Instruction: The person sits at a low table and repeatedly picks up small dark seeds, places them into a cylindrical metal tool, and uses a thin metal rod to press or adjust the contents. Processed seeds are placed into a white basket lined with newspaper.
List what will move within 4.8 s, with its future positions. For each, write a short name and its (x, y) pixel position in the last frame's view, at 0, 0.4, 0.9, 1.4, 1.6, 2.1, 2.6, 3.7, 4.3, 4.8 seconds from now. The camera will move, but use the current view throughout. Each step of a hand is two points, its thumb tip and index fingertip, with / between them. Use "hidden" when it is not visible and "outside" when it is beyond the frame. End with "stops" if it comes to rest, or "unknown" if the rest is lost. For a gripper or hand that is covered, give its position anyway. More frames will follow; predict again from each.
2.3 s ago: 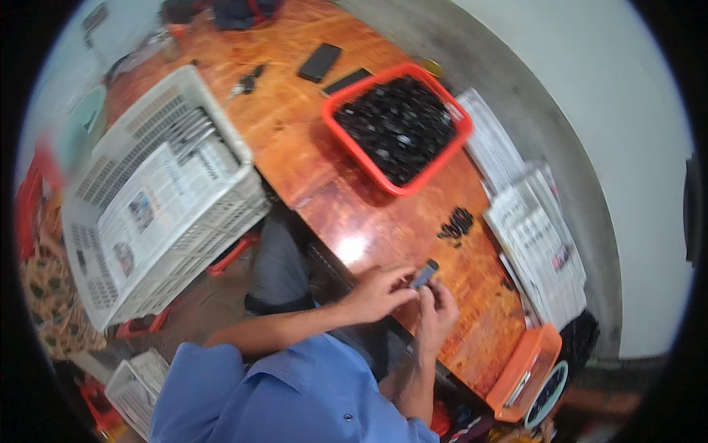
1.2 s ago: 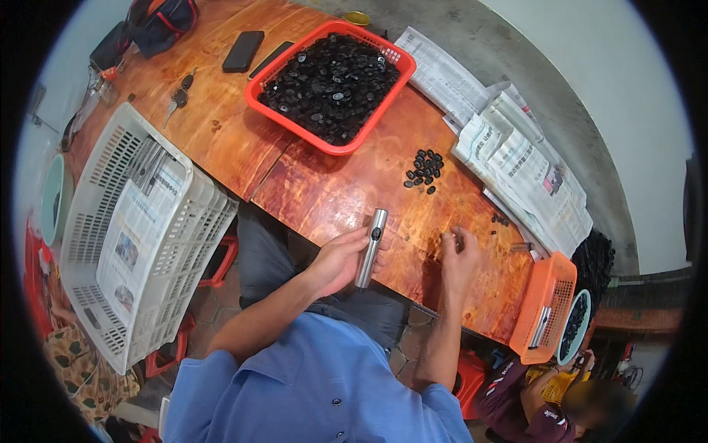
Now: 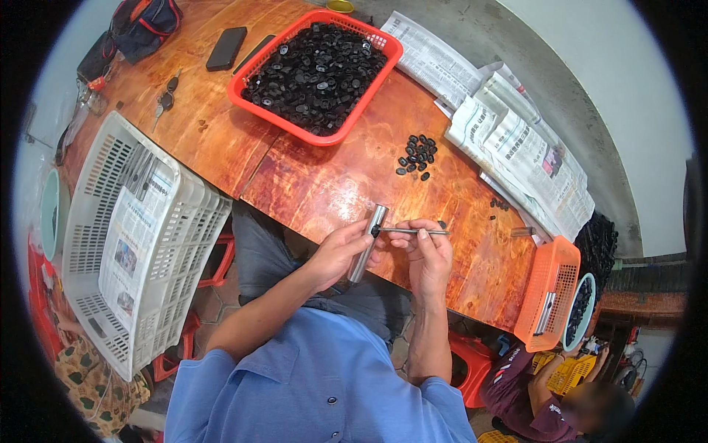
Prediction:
thin metal rod: (415, 230) (417, 230) (414, 237) (397, 244) (383, 239) (426, 236) (418, 250) hidden hidden (515, 260)
right hand: (423, 229)/(412, 221) (428, 228)/(418, 221) (412, 236)/(406, 230) (391, 241)/(388, 233) (381, 242)/(379, 234) (423, 234)/(417, 231) (418, 249)/(413, 242) (376, 243)/(376, 232) (462, 250)/(464, 237) (521, 272)/(522, 267)

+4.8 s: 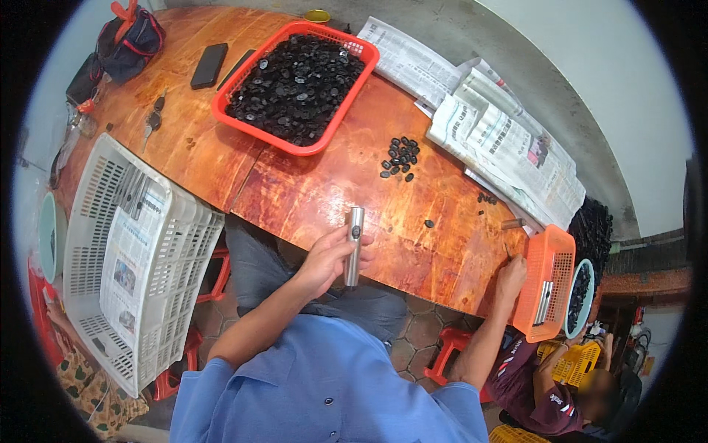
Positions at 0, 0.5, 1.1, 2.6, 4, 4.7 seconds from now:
silver metal tube: (354, 246) (353, 246) (357, 249) (355, 279) (380, 237) (366, 239)
left hand: (354, 239)/(363, 229) (356, 246)/(363, 229) (359, 249)/(366, 230) (367, 258)/(374, 272) (376, 249)/(385, 226) (371, 247)/(386, 228)
right hand: (515, 263)/(516, 258) (432, 231)/(428, 216) (425, 238)/(428, 226) (379, 251)/(372, 242) (401, 240)/(398, 227) (399, 248)/(398, 239)

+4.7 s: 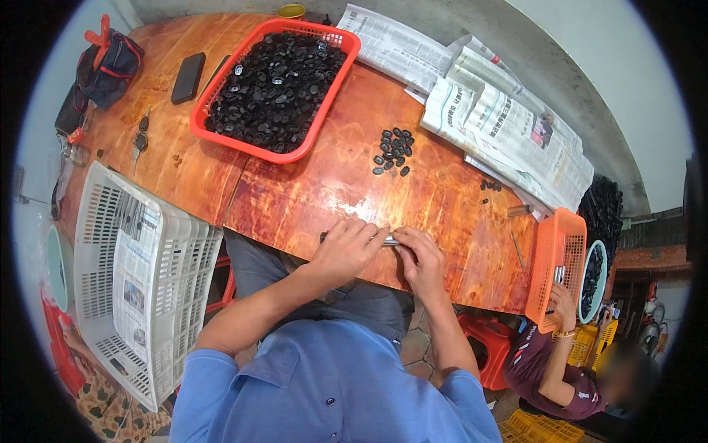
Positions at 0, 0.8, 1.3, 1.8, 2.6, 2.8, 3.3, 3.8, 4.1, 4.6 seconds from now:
silver metal tube: (365, 239) (359, 242) (362, 232) (359, 241) (348, 248) (352, 249) (330, 232) (86, 254) (133, 225) (138, 218)
left hand: (371, 248)/(385, 227) (367, 259)/(379, 236) (373, 243)/(381, 226) (376, 255)/(376, 237) (352, 257)/(356, 245) (366, 261)/(364, 229) (348, 244)/(347, 233) (105, 246)/(96, 243) (148, 229)/(141, 226) (150, 222)/(144, 218)
right hand: (400, 246)/(399, 237) (391, 213)/(406, 195) (394, 199)/(412, 190) (392, 210)/(411, 196) (426, 202)/(422, 199) (424, 202)/(422, 199) (432, 197)/(429, 194) (435, 190)/(435, 189) (430, 190)/(432, 190) (422, 195)/(429, 194)

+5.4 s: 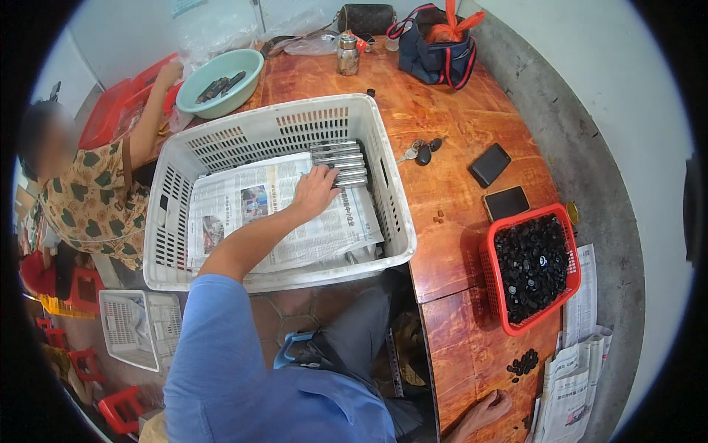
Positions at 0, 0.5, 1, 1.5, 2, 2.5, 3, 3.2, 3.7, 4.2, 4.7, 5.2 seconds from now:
left hand: (336, 190)/(335, 174) (341, 186)/(335, 165) (319, 139)/(310, 140) (310, 138)/(312, 139) (350, 193)/(351, 162) (332, 179)/(324, 155) (326, 187)/(318, 175) (325, 181)/(316, 172) (323, 179)/(314, 177) (323, 178)/(312, 172) (344, 188)/(343, 174) (354, 187)/(351, 180)

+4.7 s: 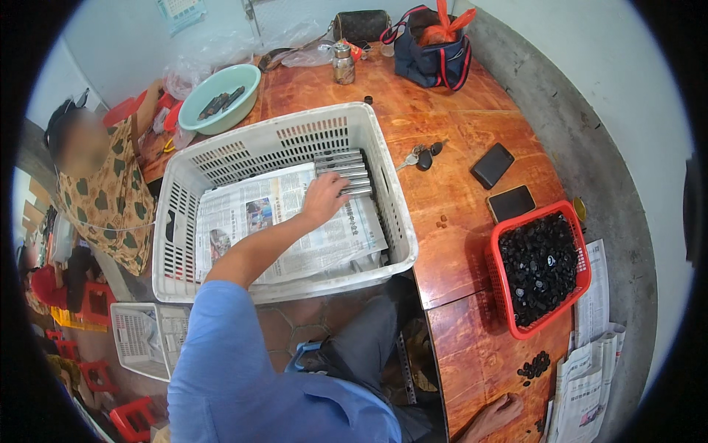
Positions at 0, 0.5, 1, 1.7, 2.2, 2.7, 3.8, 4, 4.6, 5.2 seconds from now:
silver metal tube: hidden hidden hidden hidden hidden outside (469, 376) (459, 366) (460, 373) (459, 373)
small black oval piece: hidden hidden hidden (528, 383) (528, 383) (528, 383) (528, 383) (528, 383) (515, 380) (512, 388)
left hand: (347, 198)/(345, 184) (358, 196)/(354, 189) (358, 198)/(355, 189) (327, 130)/(323, 121) (397, 265)/(407, 252) (470, 355)/(475, 352) (479, 397)/(486, 388) (480, 378)/(482, 376) (480, 392)/(488, 378) (478, 392)/(488, 377)

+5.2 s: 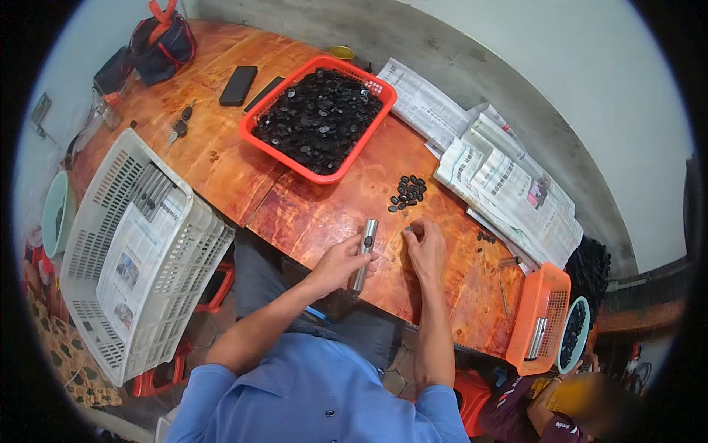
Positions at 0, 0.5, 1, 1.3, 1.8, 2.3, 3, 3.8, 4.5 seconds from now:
silver metal tube: (363, 256) (367, 257) (367, 260) (362, 277) (358, 303) (367, 287) (369, 252) (378, 249) (361, 256)
small black oval piece: (410, 229) (398, 235) (373, 251) hidden hidden hidden hidden hidden hidden
left hand: (370, 256)/(373, 237) (371, 258)/(377, 242) (371, 263)/(377, 239) (367, 266)/(376, 263) (373, 281)/(381, 297) (376, 288)/(376, 296) (375, 264)/(377, 246) (383, 256)/(390, 236) (382, 260)/(389, 242)
right hand: (408, 233)/(416, 224) (400, 241)/(405, 230) (378, 256)/(380, 245) (372, 276)/(377, 263) (386, 272)/(384, 265) (390, 275)/(391, 265) (406, 252)/(402, 242) (406, 254)/(408, 245) (405, 218)/(425, 207)

